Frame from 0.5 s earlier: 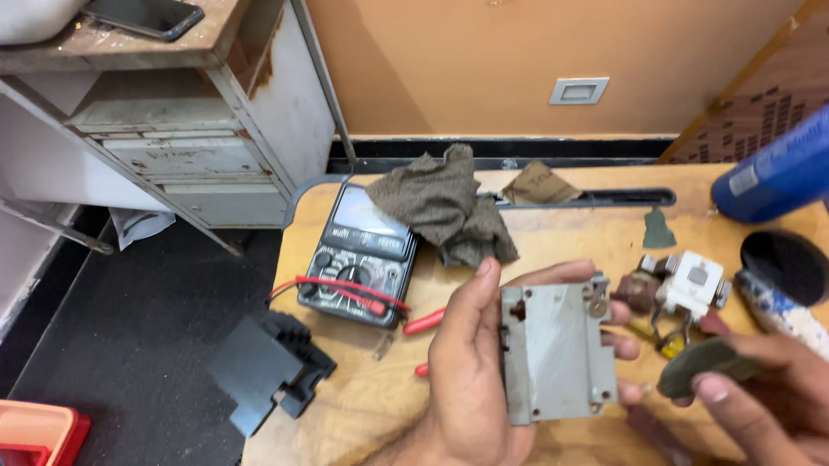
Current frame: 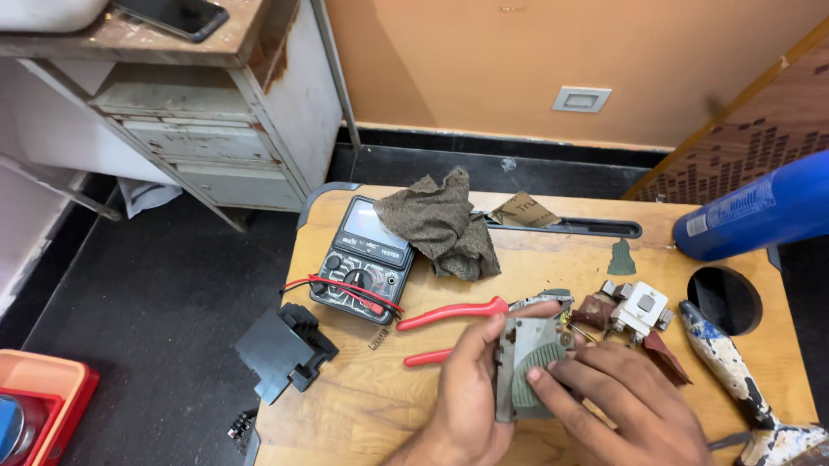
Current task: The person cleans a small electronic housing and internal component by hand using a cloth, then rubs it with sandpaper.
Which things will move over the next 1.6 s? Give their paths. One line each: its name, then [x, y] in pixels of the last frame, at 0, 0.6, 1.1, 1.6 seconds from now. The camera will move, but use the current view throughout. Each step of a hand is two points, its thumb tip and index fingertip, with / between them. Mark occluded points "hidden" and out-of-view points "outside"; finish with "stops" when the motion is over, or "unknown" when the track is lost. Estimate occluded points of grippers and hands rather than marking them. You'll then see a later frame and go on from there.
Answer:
gray plastic electronic housing: [525, 349] [536, 351] [521, 400] [469, 412]
dark green sandpaper piece: [536, 370] [556, 368] [527, 450] [715, 396]
left hand: [492, 319]/[556, 308] [489, 311]/[558, 296] [467, 350]/[532, 337] [420, 360]/[482, 344]
right hand: [567, 430]/[537, 377] [555, 379]/[560, 348] [541, 442]/[543, 422] [712, 411]/[720, 371]

